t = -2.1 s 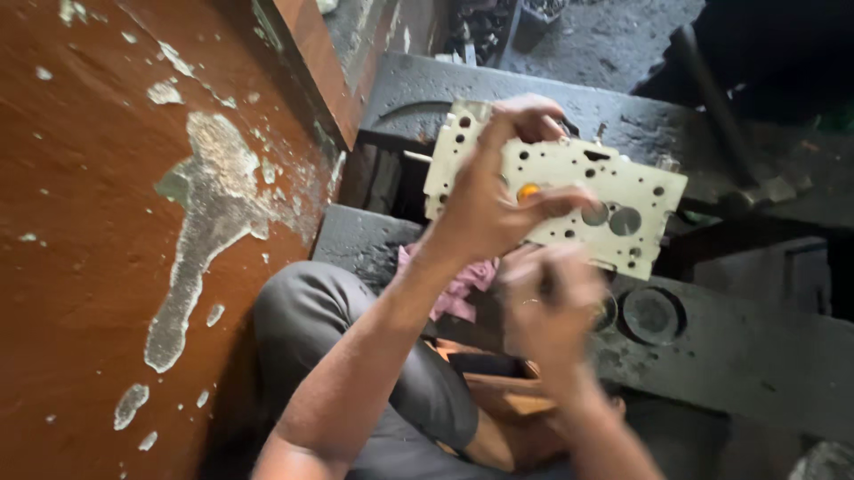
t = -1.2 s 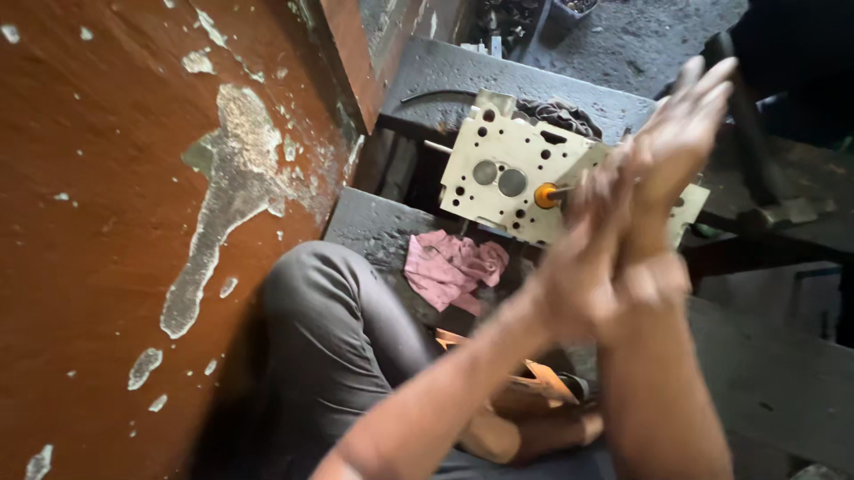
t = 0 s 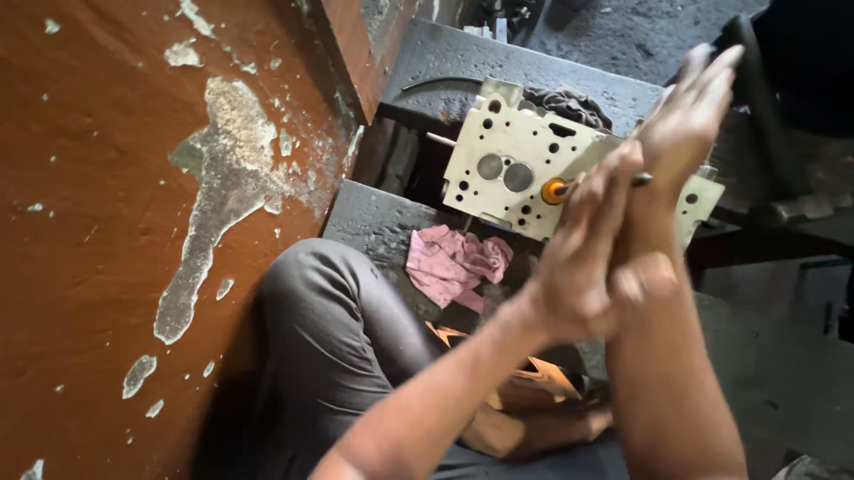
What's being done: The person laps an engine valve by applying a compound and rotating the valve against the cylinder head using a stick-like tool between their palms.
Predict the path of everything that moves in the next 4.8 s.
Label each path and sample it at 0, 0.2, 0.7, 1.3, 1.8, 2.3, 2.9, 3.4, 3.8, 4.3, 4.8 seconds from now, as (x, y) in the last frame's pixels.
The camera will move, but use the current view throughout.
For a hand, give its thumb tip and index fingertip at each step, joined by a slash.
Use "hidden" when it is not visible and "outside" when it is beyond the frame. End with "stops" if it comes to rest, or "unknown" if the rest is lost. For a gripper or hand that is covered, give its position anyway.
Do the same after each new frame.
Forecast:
valve lapping stick with orange suction cup: (568, 189) (597, 194) (612, 205) (571, 189) (603, 195) (596, 205) (573, 185) (566, 185) (585, 189) (608, 194) (572, 186)
left hand: (655, 232)/(619, 119) (606, 106)/(605, 36) (636, 131)/(632, 47) (641, 240)/(628, 139) (624, 143)/(616, 61) (638, 127)/(627, 59) (653, 255)/(612, 160) (634, 154)/(628, 72) (641, 183)/(617, 103) (620, 105)/(632, 31) (668, 131)/(666, 41)
right hand: (715, 88)/(717, 49) (617, 174)/(611, 129) (666, 138)/(669, 91) (717, 87)/(720, 35) (651, 151)/(636, 102) (651, 86)/(665, 47) (718, 94)/(685, 51) (664, 145)/(650, 99) (639, 151)/(641, 102) (617, 179)/(623, 134) (652, 156)/(665, 115)

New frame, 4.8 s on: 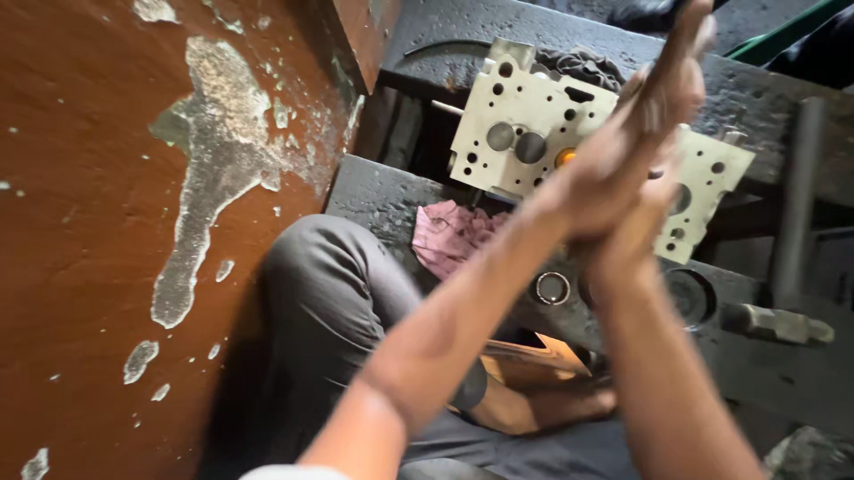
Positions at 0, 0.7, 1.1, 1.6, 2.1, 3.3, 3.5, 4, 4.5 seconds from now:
valve lapping stick with orange suction cup: (570, 159) (614, 140) (614, 158) (588, 163) (598, 172) (577, 167) (574, 162) (589, 170) (582, 163)
left hand: (672, 94)/outside (628, 90)/(615, 7) (648, 105)/(635, 24) (550, 125)/(549, 116) (488, 102)/(447, 112) (488, 103)/(451, 103) stops
right hand: (655, 124)/(669, 79) (640, 128)/(646, 79) (628, 148)/(606, 103) (751, 77)/(711, 44) (623, 167)/(612, 150) (607, 173)/(614, 161) (616, 167)/(610, 159) (609, 180)/(621, 167) (555, 163)/(606, 146)

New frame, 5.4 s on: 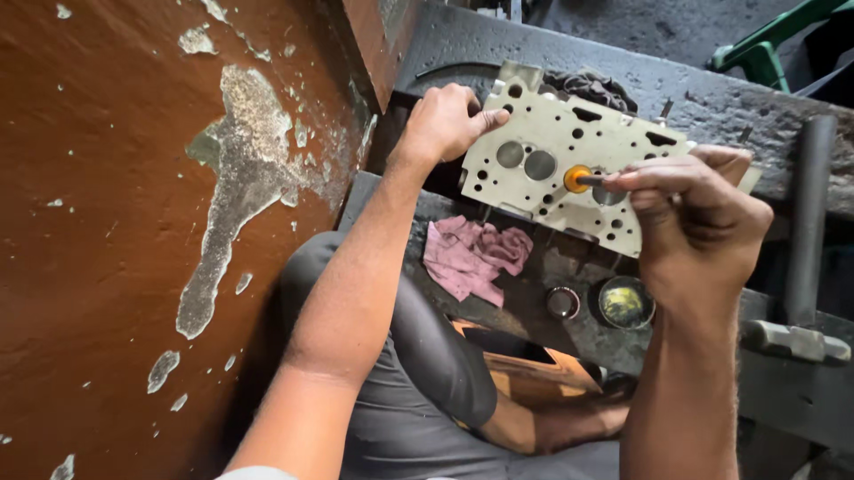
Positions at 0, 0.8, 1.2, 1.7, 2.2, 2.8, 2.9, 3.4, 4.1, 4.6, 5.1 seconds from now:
valve lapping stick with orange suction cup: (596, 180) (601, 187) (594, 179) (582, 187) (585, 184) (587, 181) (607, 179) (577, 183) (612, 181) (642, 179) (642, 176)
left hand: (510, 122)/(473, 117) (509, 118)/(472, 115) (510, 121)/(474, 118) (505, 123)/(470, 117) (665, 101)/(645, 21) (699, 195)/(661, 98) (710, 236)/(665, 147) (663, 201)/(648, 80) (667, 204)/(664, 179) (673, 195)/(648, 179) (661, 192)/(656, 172)
right hand: (621, 187)/(626, 185) (616, 193)/(647, 193) (613, 189)/(612, 178) (651, 119)/(634, 182) (618, 140)/(648, 94) (711, 112)/(730, 58) (729, 92)/(745, 40) (680, 139)/(685, 89) (646, 285)/(660, 254) (606, 352)/(622, 336) (602, 347)/(617, 333)

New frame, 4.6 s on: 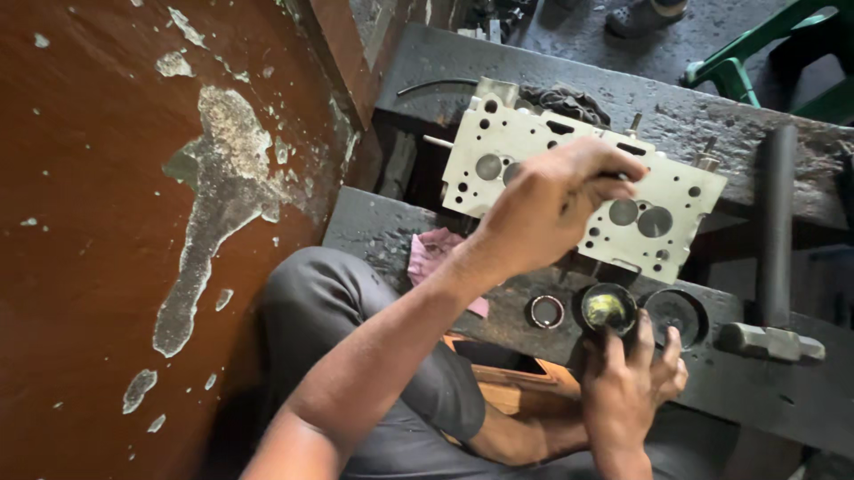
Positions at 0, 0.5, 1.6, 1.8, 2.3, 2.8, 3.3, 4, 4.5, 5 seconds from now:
valve lapping stick with orange suction cup: (619, 176) (621, 173) (590, 174) (564, 156) (588, 174) (629, 168) (593, 181) (635, 182) (636, 173) (596, 181)
left hand: (647, 191)/(624, 176) (637, 188)/(631, 169) (622, 175)/(630, 158) (576, 117)/(579, 103) (631, 187)/(613, 159) (623, 180)/(641, 164) (637, 193)/(610, 161) (627, 191)/(635, 178) (635, 180)/(648, 170) (653, 204)/(611, 162)
right hand: (595, 348)/(610, 332) (590, 343)/(604, 329) (560, 254)/(584, 189) (555, 258)/(584, 187) (574, 251)/(591, 184) (560, 255)/(562, 197) (571, 264)/(569, 198) (575, 255)/(566, 206) (561, 252)/(556, 197) (462, 290)/(470, 255)

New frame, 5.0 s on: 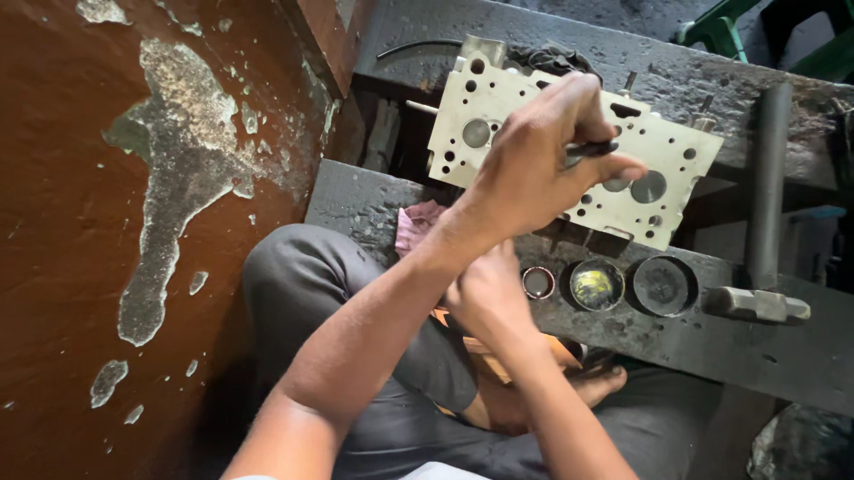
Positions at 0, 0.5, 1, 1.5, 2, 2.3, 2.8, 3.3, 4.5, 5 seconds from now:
valve lapping stick with orange suction cup: (584, 151) (589, 151) (581, 152) (574, 153) (563, 141) (569, 152) (551, 151) (591, 165) (548, 155) (593, 159)
left hand: (644, 174)/(600, 130) (611, 117)/(592, 85) (626, 97)/(610, 2) (666, 179)/(641, 64) (656, 193)/(619, 73) (671, 203)/(633, 84) (641, 207)/(600, 87) (581, 74)/(587, 7) (651, 194)/(608, 62) (633, 64)/outside
right hand: (449, 271)/(456, 233) (438, 253)/(449, 220) (636, 115)/(617, 62) (720, 58)/(704, 13) (690, 72)/(679, 28) (696, 72)/(672, 24) (670, 85)/(649, 39) (617, 136)/(602, 88) (631, 130)/(622, 85) (598, 164)/(596, 116)

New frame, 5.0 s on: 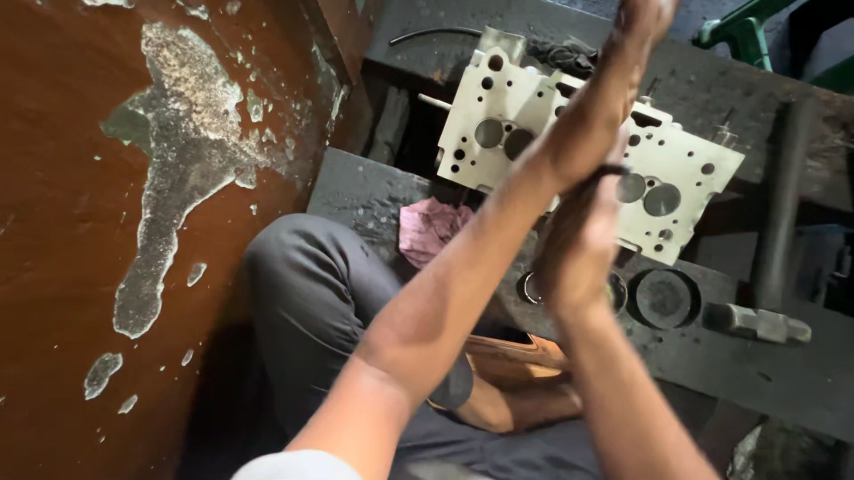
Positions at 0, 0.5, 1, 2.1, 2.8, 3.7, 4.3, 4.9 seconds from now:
valve lapping stick with orange suction cup: (610, 169) (611, 200) (599, 162) (583, 143) (585, 158) (583, 173) (606, 167) (600, 161)
left hand: (663, 74)/outside (651, 103)/(618, 10) (516, 61)/(492, 44) (490, 53)/(460, 68) (492, 59)/(462, 75) stops
right hand: (614, 174)/(614, 123) (649, 145)/(641, 103) (653, 153)/(644, 120) (631, 152)/(623, 146) (617, 162)/(625, 153) (608, 166)/(601, 153) (626, 169)/(647, 157) (617, 173)/(639, 165)

